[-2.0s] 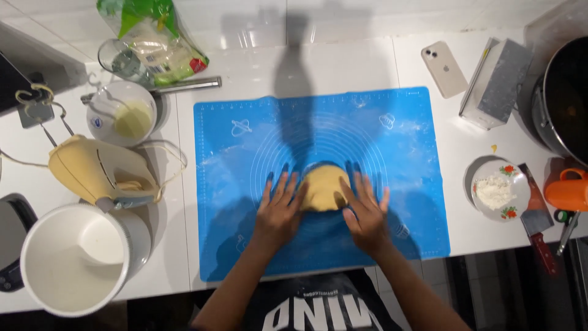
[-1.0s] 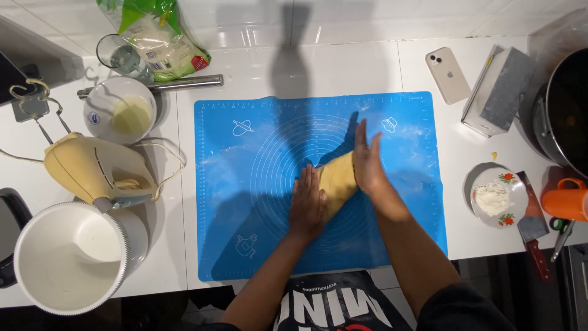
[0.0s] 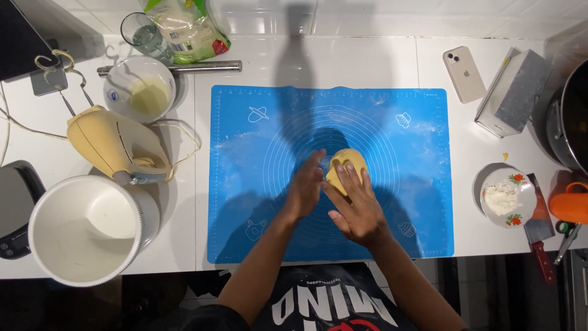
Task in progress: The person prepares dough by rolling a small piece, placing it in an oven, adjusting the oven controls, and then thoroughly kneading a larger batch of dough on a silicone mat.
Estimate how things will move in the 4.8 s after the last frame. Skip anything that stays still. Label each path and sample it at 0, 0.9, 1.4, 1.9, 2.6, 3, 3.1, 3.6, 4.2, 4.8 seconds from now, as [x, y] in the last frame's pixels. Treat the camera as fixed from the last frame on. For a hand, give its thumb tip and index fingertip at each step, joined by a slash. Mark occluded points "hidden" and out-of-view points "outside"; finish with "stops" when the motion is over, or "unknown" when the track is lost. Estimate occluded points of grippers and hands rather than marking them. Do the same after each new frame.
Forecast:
yellow dough ball: [346, 171] [325, 185] [336, 188] [335, 189] [335, 184] [337, 185] [338, 186] [335, 184] [322, 182] [327, 189]
left hand: [319, 171]/[321, 152] [312, 200]/[311, 182] [341, 182]/[337, 174] [336, 178]/[337, 158] [341, 159]/[343, 159] [341, 162]/[345, 150] [350, 171]/[348, 158] [340, 158]/[342, 160] [314, 174]/[319, 158] [309, 197]/[297, 166]
right hand: [330, 209]/[321, 184] [330, 194]/[326, 175] [343, 178]/[341, 173] [342, 177]/[342, 171] [351, 167]/[349, 165] [354, 165]/[350, 163] [353, 163]/[350, 162] [348, 166]/[350, 160] [330, 182]/[328, 157] [303, 218]/[303, 178]

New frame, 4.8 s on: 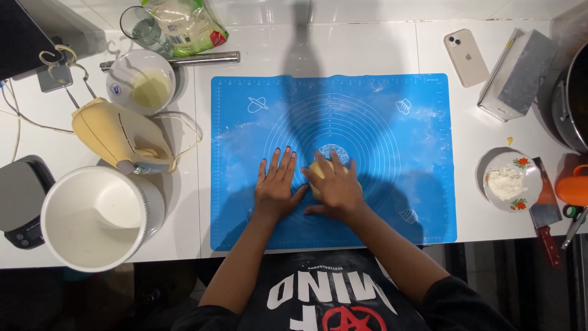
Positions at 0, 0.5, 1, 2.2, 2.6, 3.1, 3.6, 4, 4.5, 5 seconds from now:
yellow dough ball: [326, 178] [435, 186] [329, 171] [329, 171] [329, 171] [329, 171] [331, 166] [331, 192] [357, 197] [352, 193]
blue silicone baking mat: [333, 160] [333, 160] [329, 160] [330, 171] [329, 181] [332, 165] stops
left hand: [308, 186]/[294, 155] [304, 204]/[289, 171] [227, 223]/[196, 226] [207, 184]/[205, 186] [224, 99]/[214, 99] [219, 89]/[215, 89] [330, 164]/[325, 141] [315, 216]/[321, 195] [301, 180]/[297, 158] [301, 181]/[297, 158]
right hand: [302, 207]/[301, 167] [395, 187]/[446, 187] [434, 206]/[470, 210] [455, 179]/[459, 181] [432, 92]/[439, 89] [446, 77]/[451, 76] [341, 170]/[344, 147] [358, 198]/[357, 185] [360, 199]/[365, 176] [345, 213]/[343, 188]

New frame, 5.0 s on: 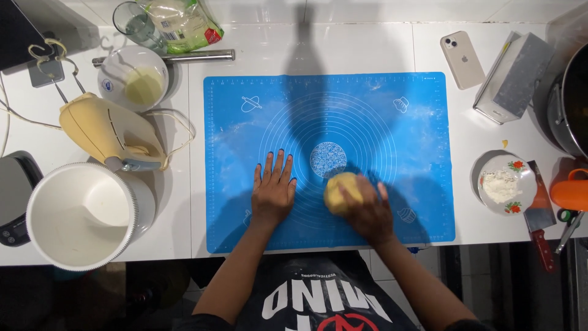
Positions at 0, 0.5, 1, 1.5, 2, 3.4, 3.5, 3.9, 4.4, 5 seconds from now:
yellow dough ball: [346, 193] [323, 169] [331, 173] [329, 180] [326, 217] [321, 163] stops
left hand: [295, 180]/[291, 157] [327, 220]/[294, 184] [327, 221]/[294, 187] [326, 182]/[322, 160] [308, 210]/[305, 188] [209, 86]/[197, 82] [213, 85]/[202, 86] [208, 82]/[208, 84] [233, 194]/[213, 188] [220, 225]/[212, 238]
right hand: [339, 213]/[337, 188] [304, 181]/[302, 156] [310, 219]/[309, 184] [339, 180]/[329, 158] [344, 227]/[357, 194] [433, 85]/[448, 81] [434, 85]/[443, 90] [449, 89]/[451, 89] [438, 202]/[457, 193] [448, 222]/[453, 231]

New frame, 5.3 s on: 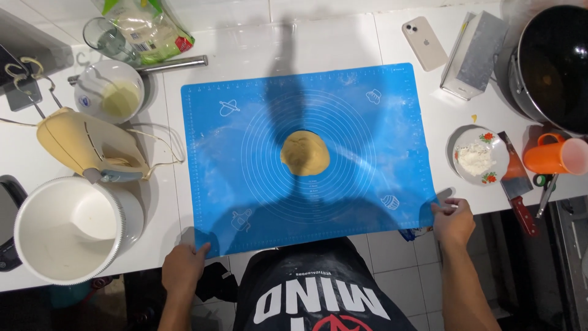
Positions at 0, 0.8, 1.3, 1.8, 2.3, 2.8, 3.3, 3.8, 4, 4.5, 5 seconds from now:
left hand: [207, 240]/[196, 256] [186, 99]/[181, 102] [197, 95]/[189, 86] [293, 155]/[281, 129] [306, 175]/[298, 140] [254, 196]/[243, 170] [219, 210]/[206, 187] [251, 204]/[237, 182] [271, 194]/[253, 170] [272, 192]/[252, 168] [274, 188]/[254, 166]
right hand: [435, 202]/[446, 201] [413, 70]/[419, 74] [412, 67]/[413, 62] [302, 160]/[305, 127] [427, 140]/[446, 123] [470, 161]/[488, 165] [410, 122]/[411, 118] [304, 132]/[302, 120] [281, 163]/[279, 138] [285, 165]/[284, 138] [302, 162]/[307, 129]

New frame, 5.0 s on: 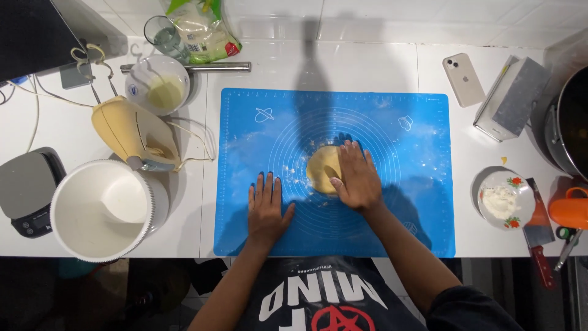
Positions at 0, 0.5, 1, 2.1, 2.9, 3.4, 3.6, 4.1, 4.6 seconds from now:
yellow dough ball: [328, 169] [338, 168] [335, 168] [334, 176] [332, 180] [327, 201] [329, 216] [328, 224] [328, 224]
left hand: [296, 202]/[281, 178] [325, 169]/[323, 145] [325, 168]/[326, 145] [322, 163]/[326, 144] [322, 181]/[327, 167] [326, 215]/[328, 196] [321, 229]/[322, 210] [315, 237]/[314, 202] [268, 205]/[265, 182]
right hand: [328, 182]/[338, 151] [321, 204]/[325, 175] [344, 168]/[347, 143] [338, 152]/[329, 146] [322, 201]/[324, 181] [326, 219]/[325, 195] [330, 236]/[334, 218] [453, 206]/[464, 192] [519, 203]/[519, 200]

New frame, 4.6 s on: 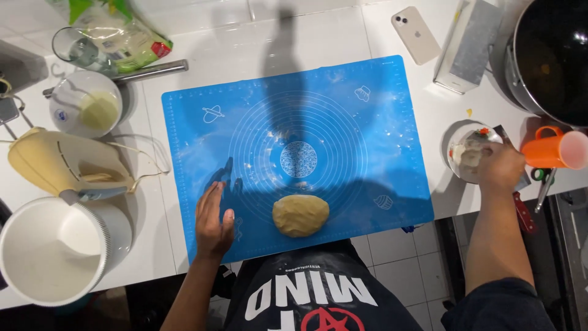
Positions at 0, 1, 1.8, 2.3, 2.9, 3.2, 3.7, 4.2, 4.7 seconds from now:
left hand: [228, 211]/[222, 187] [291, 156]/[278, 132] [226, 192]/[204, 168] [196, 217]/[182, 196] [260, 184]/[252, 162] [307, 136]/[296, 108] [234, 122]/[210, 106] [266, 206]/[258, 173] [277, 111]/[267, 87]
right hand: [488, 152]/[489, 148] [306, 153]/[307, 118] [470, 159]/[467, 149] [541, 107]/[557, 103] [382, 83]/[400, 71] [298, 144]/[312, 114] [269, 129]/[281, 93] [360, 193]/[347, 165] [265, 127]/[261, 94]

